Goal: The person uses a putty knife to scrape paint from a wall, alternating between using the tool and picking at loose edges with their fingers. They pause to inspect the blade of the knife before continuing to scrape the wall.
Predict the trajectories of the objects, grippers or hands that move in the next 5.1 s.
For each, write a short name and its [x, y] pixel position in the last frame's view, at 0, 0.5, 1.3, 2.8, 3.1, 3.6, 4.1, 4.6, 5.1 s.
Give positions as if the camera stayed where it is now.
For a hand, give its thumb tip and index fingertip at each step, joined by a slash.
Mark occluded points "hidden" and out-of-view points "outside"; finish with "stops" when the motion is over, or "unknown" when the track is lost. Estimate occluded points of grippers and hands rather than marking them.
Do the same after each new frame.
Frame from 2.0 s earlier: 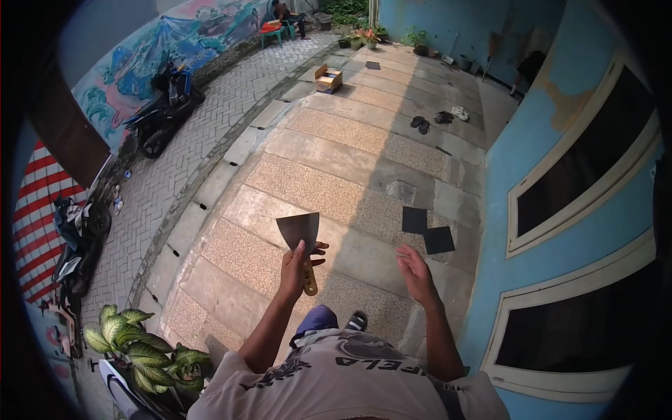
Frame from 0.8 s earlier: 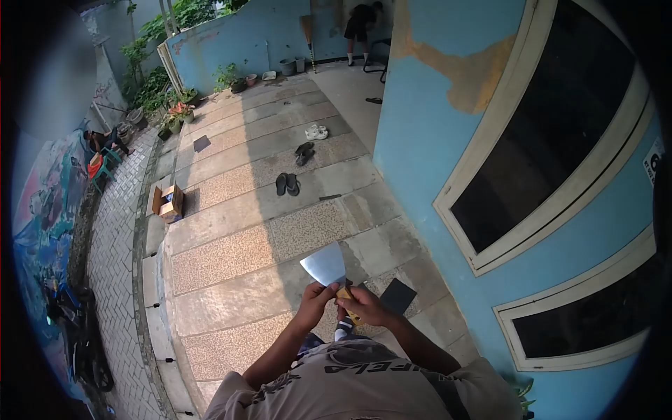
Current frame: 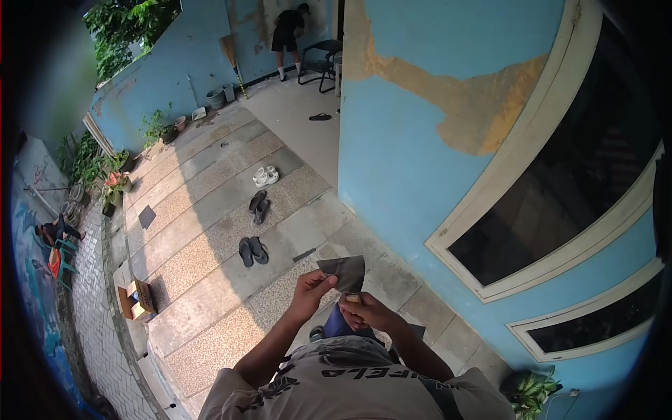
putty knife with wooden handle: [349, 283] [368, 169] [392, 89] [392, 71] [392, 71] [389, 69] stops
left hand: [334, 278]/[335, 284] [354, 161]/[362, 163] [388, 80]/[390, 89] [387, 61]/[390, 69] [385, 60]/[390, 68] [380, 57]/[387, 65] stops
right hand: [343, 301]/[346, 312] [367, 177]/[370, 188] [386, 93]/[388, 102] [384, 80]/[386, 85] [383, 78]/[386, 83] [381, 77]/[382, 82] stops

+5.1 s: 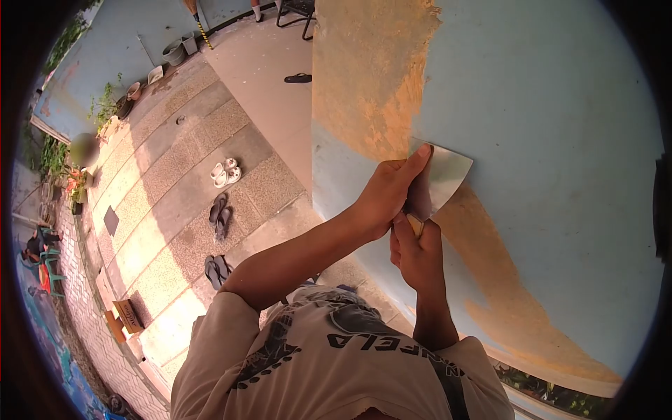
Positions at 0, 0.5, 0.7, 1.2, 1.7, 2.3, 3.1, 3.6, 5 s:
putty knife with wooden handle: [428, 194] [431, 195] [431, 195] [437, 196] [434, 188] [433, 194] [434, 195] [433, 193] [416, 208]
left hand: [420, 138]/[430, 174] [427, 139]/[435, 178] [429, 144]/[433, 183] [431, 143]/[440, 181] [429, 141]/[440, 177] [428, 138]/[437, 178] [430, 140]/[436, 181] [429, 142]/[432, 182] [363, 174]/[379, 189]

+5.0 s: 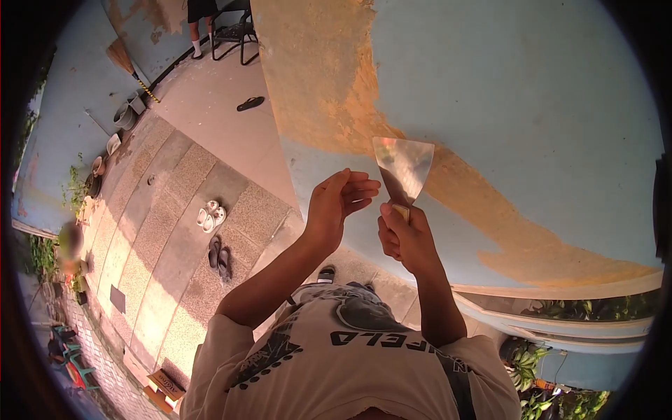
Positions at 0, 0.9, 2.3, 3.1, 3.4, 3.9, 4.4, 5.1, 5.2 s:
putty knife with wooden handle: [402, 183] [435, 270] [449, 232] [445, 187] [444, 181] [448, 189] [444, 182] [453, 213] [453, 215]
left hand: [344, 169]/[363, 178] [415, 275]/[431, 273] [443, 204]/[442, 231] [426, 146]/[431, 182] [424, 142]/[430, 180] [429, 148]/[442, 179] [427, 143]/[433, 181] [421, 203]/[430, 208] [416, 211]/[422, 202]
right hand: [384, 204]/[377, 204] [422, 283]/[420, 299] [435, 250]/[433, 267] [428, 215]/[430, 232] [429, 213]/[430, 229] [427, 218]/[424, 226] [430, 212]/[431, 227] [439, 239]/[439, 247] [440, 243]/[435, 239]

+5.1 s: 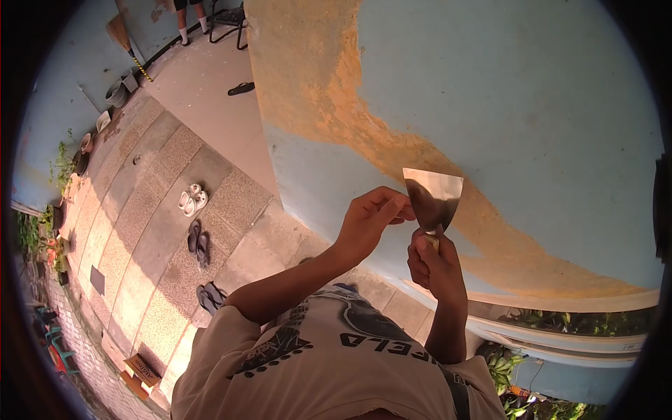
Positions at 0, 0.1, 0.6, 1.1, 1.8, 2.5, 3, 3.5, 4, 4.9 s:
putty knife with wooden handle: [433, 212] [432, 215] [403, 225] [434, 262] [427, 249] [418, 241] [382, 336] [436, 328] [418, 336] [396, 336]
left hand: [399, 199]/[409, 205] [393, 206]/[400, 198] [392, 233]/[409, 217] [431, 257]/[445, 246] [416, 250]/[436, 241] [365, 301]/[387, 276] [372, 360]/[390, 339] [379, 373]/[391, 355] [383, 374]/[392, 358] [380, 348]/[388, 336]
right hand: [416, 238]/[416, 247] [416, 242]/[412, 237] [398, 260]/[398, 227] [426, 303]/[427, 264] [427, 283]/[420, 251] [405, 261]/[402, 245] [399, 344]/[393, 334] [428, 342]/[425, 336] [408, 354]/[412, 349] [391, 355]/[383, 342]

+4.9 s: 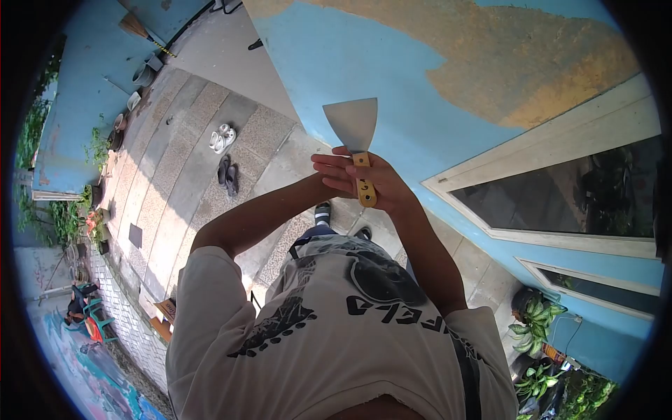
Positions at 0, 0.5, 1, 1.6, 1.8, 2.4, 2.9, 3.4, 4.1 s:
putty knife with wooden handle: [357, 139] [379, 133] [407, 140] [333, 162] [401, 148] [389, 120] [325, 31] [311, 0] outside
left hand: [365, 197]/[376, 184] [361, 164]/[366, 159] [367, 169]/[371, 166] [371, 159]/[372, 157] [370, 146]/[369, 139] [346, 152]/[354, 144] [324, 41]/[324, 21] [316, 1]/outside outside
right hand: [356, 165]/[346, 150] [362, 154]/[362, 147] [379, 153]/[380, 145] [328, 187]/[328, 178] [376, 155]/[378, 151] [375, 134]/[374, 133] [317, 37]/[322, 33] [310, 3]/outside [315, 10]/[321, 4]

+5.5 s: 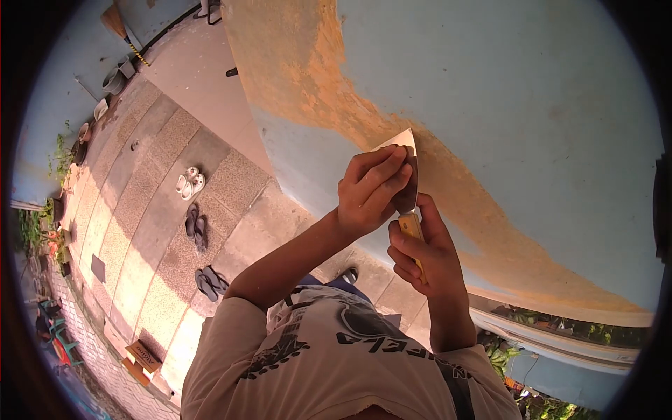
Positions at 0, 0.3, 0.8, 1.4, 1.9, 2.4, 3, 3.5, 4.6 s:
putty knife with wooden handle: [404, 191] [404, 187] [402, 187] [400, 180] [403, 179] [412, 191] [413, 184] [426, 194] [424, 174]
left hand: [399, 174]/[405, 162] [402, 167]/[405, 155] [393, 169]/[402, 154] [396, 169]/[404, 155] [396, 165]/[406, 152] [403, 170]/[412, 157] [399, 166]/[413, 154] [406, 173]/[422, 162] [335, 200]/[344, 193]
right hand: [394, 234]/[398, 196] [398, 227]/[398, 188] [397, 229]/[398, 189] [398, 226]/[397, 185] [402, 229]/[400, 185] [409, 233]/[405, 190] [416, 232]/[411, 187] [429, 239]/[421, 193] [401, 224]/[409, 165]

